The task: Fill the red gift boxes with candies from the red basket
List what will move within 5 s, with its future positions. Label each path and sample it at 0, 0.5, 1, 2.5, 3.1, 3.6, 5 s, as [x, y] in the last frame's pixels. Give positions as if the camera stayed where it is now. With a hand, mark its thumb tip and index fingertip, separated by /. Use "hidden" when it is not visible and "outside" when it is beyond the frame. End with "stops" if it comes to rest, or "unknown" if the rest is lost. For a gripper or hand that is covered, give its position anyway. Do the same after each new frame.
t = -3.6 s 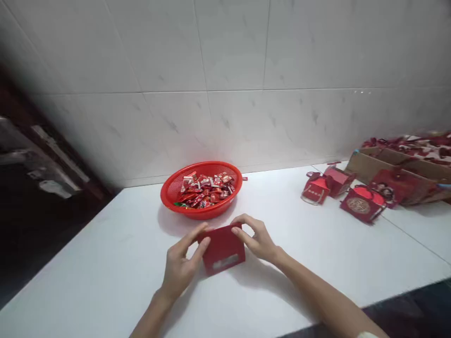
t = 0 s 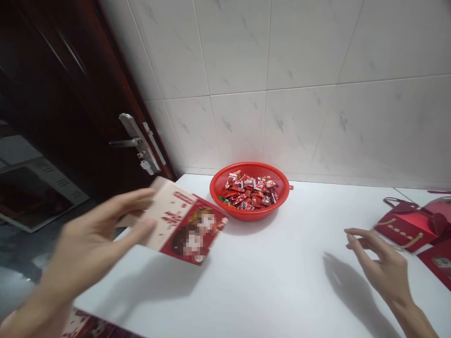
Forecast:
right hand: [349, 236]/[346, 234] [285, 262]/[285, 229] [283, 240]/[276, 226] [269, 192]/[264, 191] [266, 188]/[265, 187] [263, 179]/[264, 186] [266, 183]/[264, 184]

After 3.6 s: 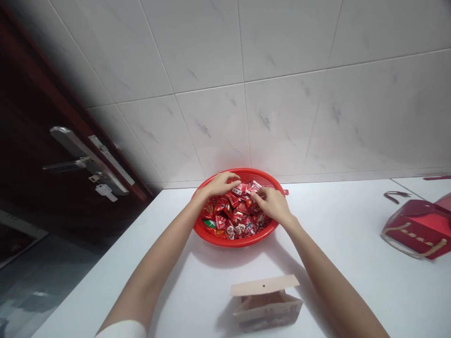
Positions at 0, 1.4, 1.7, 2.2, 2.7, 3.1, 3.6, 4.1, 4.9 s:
long red and white candy packet with small candies: hidden [237, 193] [244, 180] [251, 183] [256, 187] stops
left hand: [242, 182]/[242, 182] [232, 193]/[230, 198] [236, 190]/[235, 194] [247, 196]/[246, 200] [237, 190]/[238, 192] [217, 199]/[217, 197] [221, 184]/[221, 173] [219, 198]/[232, 194] [224, 190]/[219, 198]
right hand: [254, 192]/[257, 199] [258, 196]/[257, 196] [250, 188]/[250, 192] [250, 192]/[254, 192] [251, 189]/[249, 185] [254, 185]/[252, 181] stops

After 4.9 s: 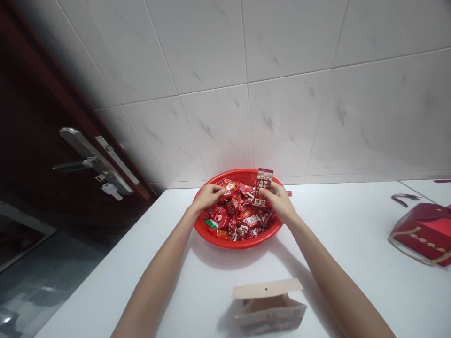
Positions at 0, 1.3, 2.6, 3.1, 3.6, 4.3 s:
left hand: [227, 191]/[222, 198] [228, 192]/[229, 184] [252, 193]/[252, 192] [211, 190]/[217, 186] unknown

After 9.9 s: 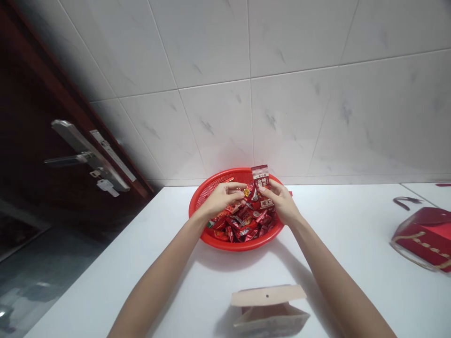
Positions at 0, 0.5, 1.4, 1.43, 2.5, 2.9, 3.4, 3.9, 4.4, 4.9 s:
long red and white candy packet with small candies: [263, 187] [265, 185] [272, 180] [272, 180] [259, 190] [263, 187] [274, 181] [274, 181] [270, 184] [284, 205]
small dark red wrapped candy: hidden hidden hidden hidden hidden hidden hidden hidden [215, 201] [240, 263]
left hand: [247, 195]/[249, 190] [243, 187]/[239, 191] [226, 221]/[229, 218] [226, 217]/[229, 215] [246, 199]/[243, 189] [234, 199]/[237, 186] [224, 211]/[227, 210] [225, 190]/[221, 197] [220, 187]/[220, 197] [239, 268]/[243, 258]
right hand: [259, 186]/[255, 180] [260, 185]/[257, 179] [267, 179]/[264, 177] [267, 179]/[263, 177] [252, 187]/[248, 183] [258, 186]/[253, 180] [268, 180]/[264, 176] [267, 180]/[264, 176] [263, 183]/[259, 179] [277, 207]/[268, 193]

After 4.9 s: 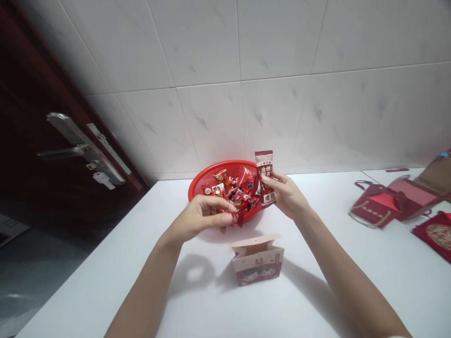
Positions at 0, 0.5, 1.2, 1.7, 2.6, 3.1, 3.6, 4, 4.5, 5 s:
long red and white candy packet with small candies: [266, 177] [277, 198] [288, 196] [253, 223] [256, 233] [244, 236] [247, 238] [249, 253] [254, 265] [253, 275]
small dark red wrapped candy: [235, 217] [256, 234] hidden hidden hidden hidden hidden hidden hidden hidden
left hand: [235, 218]/[237, 216] [256, 235]/[259, 237] [255, 241]/[259, 251] [254, 262]/[260, 242] [231, 251]/[248, 240] [233, 259]/[255, 225] [233, 255]/[255, 221] [231, 256]/[256, 222] [231, 270]/[264, 231] [234, 274]/[267, 235]
right hand: [260, 177]/[255, 171] [273, 198]/[264, 186] [284, 199]/[276, 188] [251, 233]/[256, 225] [255, 237]/[257, 231] [247, 237]/[246, 238] [255, 238]/[255, 243] [263, 246]/[263, 260] [262, 268]/[250, 269] [256, 276]/[255, 280]

